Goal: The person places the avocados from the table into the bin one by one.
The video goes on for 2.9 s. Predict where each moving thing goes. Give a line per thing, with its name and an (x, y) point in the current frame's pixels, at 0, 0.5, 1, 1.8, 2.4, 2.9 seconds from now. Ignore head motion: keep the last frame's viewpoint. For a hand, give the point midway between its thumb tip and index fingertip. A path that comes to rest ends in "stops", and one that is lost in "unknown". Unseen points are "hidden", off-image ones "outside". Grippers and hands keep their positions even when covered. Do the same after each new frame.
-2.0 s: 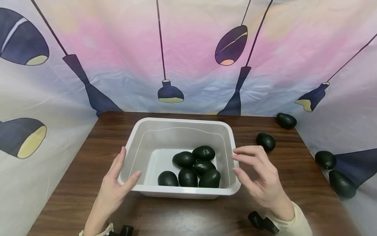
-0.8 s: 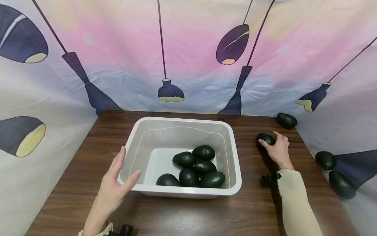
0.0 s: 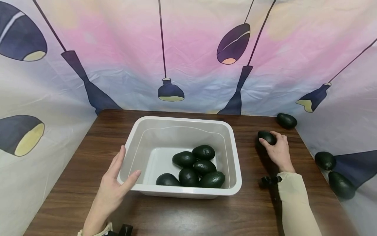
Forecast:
dark green avocado: (266, 138) (264, 123) (248, 119) (230, 126) (216, 141) (211, 156)
right hand: (263, 134) (259, 120) (243, 119) (225, 128) (215, 136) (267, 126)

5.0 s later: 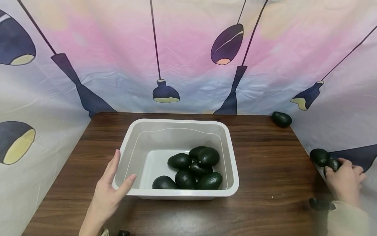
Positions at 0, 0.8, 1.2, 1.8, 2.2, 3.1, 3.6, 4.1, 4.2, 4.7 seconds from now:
dark green avocado: (335, 169) (305, 140) (278, 134) (227, 149) (215, 158) (173, 180) stops
right hand: (334, 164) (306, 135) (280, 130) (226, 149) (213, 160) (289, 131) (317, 141) (317, 150) stops

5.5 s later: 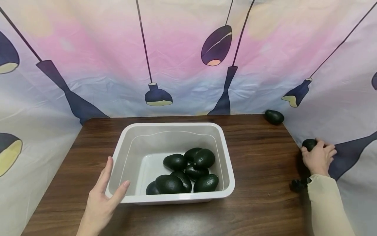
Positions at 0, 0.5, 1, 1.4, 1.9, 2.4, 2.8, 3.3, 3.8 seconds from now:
dark green avocado: (310, 146) (305, 127) (286, 116) (252, 118) (224, 129) (209, 133) (185, 151) stops
right hand: (309, 143) (303, 123) (282, 111) (247, 115) (218, 127) (203, 133) (224, 120) (276, 108) (274, 114)

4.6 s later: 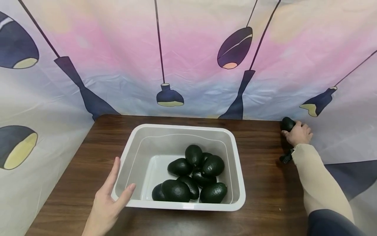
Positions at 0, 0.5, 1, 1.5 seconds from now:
dark green avocado: (288, 125) (288, 126) (291, 120) (275, 110)
right hand: (287, 127) (286, 126) (290, 119) (274, 112)

